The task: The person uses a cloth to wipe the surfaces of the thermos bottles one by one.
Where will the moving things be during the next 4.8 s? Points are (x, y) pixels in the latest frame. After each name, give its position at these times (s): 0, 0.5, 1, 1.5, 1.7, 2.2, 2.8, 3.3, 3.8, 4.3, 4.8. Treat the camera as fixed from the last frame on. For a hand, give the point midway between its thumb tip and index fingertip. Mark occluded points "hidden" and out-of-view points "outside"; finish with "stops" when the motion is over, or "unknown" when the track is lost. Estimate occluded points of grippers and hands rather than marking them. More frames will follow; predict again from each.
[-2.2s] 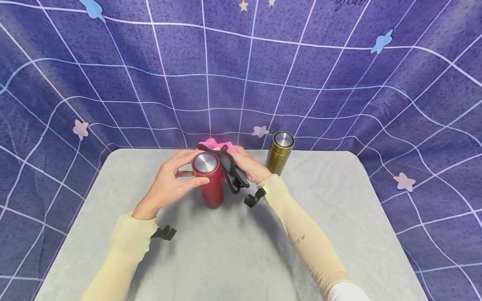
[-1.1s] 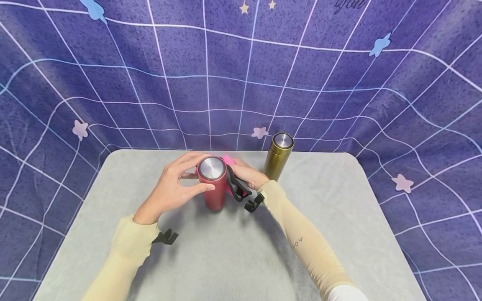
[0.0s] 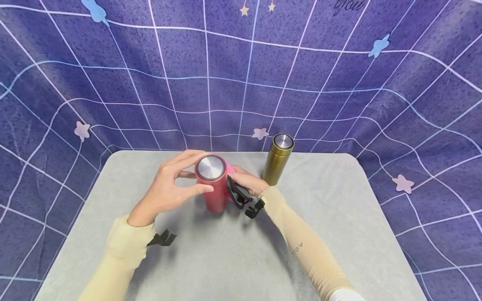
red thermos bottle: (214, 186) (216, 189) (217, 190) (216, 189) (213, 187) (211, 187) (209, 179) (211, 176) (212, 173) (212, 175) (209, 179)
pink and black cloth: (233, 181) (234, 178) (234, 172) (234, 171) (237, 173) (240, 187) (225, 200) (218, 195) (220, 187) (222, 188) (216, 198)
left hand: (207, 172) (208, 173) (209, 173) (208, 170) (205, 167) (201, 164) (201, 163) (202, 160) (205, 162) (206, 162) (201, 160)
right hand: (215, 177) (214, 170) (212, 165) (215, 164) (223, 163) (242, 177) (222, 204) (203, 203) (191, 198) (187, 200) (191, 211)

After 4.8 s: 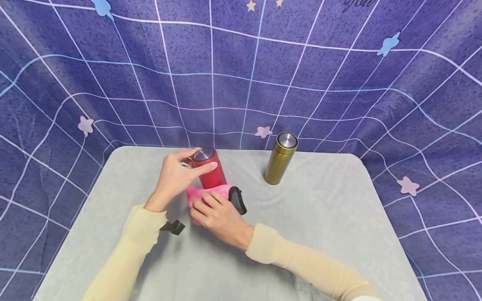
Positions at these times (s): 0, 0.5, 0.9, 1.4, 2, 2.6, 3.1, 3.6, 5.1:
pink and black cloth: (218, 196) (219, 205) (221, 207) (219, 204) (217, 194) (224, 184) (221, 188) (231, 198) (248, 178)
left hand: (204, 157) (199, 153) (194, 149) (196, 150) (205, 156) (207, 160) (207, 159) (203, 157) (211, 178)
right hand: (193, 208) (197, 220) (198, 223) (195, 221) (189, 207) (188, 194) (198, 201) (220, 202) (245, 179)

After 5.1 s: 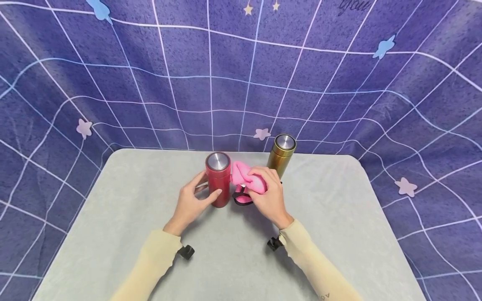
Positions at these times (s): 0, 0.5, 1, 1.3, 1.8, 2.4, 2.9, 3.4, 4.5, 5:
red thermos bottle: (219, 181) (218, 182) (212, 180) (212, 180) (212, 187) (212, 188) (220, 199) (220, 201) hidden hidden
pink and black cloth: (246, 180) (244, 171) (244, 161) (243, 158) (224, 164) (225, 166) (222, 167) (216, 169) stops
left hand: (210, 180) (214, 185) (212, 186) (211, 186) (213, 188) (214, 189) (212, 189) (212, 190) (206, 191) (206, 192)
right hand: (244, 181) (241, 170) (244, 154) (242, 146) (219, 151) (222, 155) (222, 160) (217, 170) (201, 173) (198, 172)

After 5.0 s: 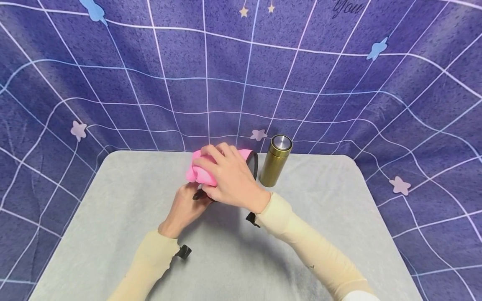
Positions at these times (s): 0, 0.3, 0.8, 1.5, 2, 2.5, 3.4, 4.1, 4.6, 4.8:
red thermos bottle: hidden hidden hidden (211, 189) (213, 188) (203, 185) (187, 178) (187, 176) stops
pink and black cloth: (210, 168) (211, 172) (214, 172) (223, 167) (235, 169) (245, 183) (243, 188) (227, 188) (233, 185) (236, 185)
left hand: (203, 193) (197, 197) (200, 196) (210, 190) (209, 190) (203, 192) (187, 181) stops
right hand: (195, 173) (196, 171) (201, 162) (216, 154) (231, 157) (241, 170) (244, 177) (226, 180) (229, 172) (233, 173)

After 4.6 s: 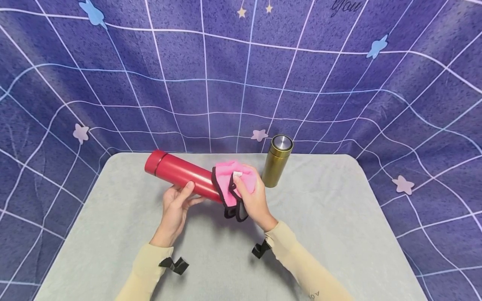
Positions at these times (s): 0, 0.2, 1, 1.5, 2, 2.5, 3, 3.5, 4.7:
red thermos bottle: (189, 177) (191, 177) (193, 173) (194, 175) (192, 176) (194, 176) (201, 175) (202, 166) (206, 161)
pink and black cloth: (233, 186) (237, 186) (238, 191) (237, 193) (234, 192) (238, 192) (254, 201) (281, 206) (323, 184)
left hand: (190, 182) (191, 182) (194, 182) (196, 185) (199, 185) (201, 185) (203, 183) (202, 171) (202, 166)
right hand: (230, 173) (234, 174) (235, 174) (235, 176) (230, 185) (232, 190) (248, 197) (276, 201) (319, 177)

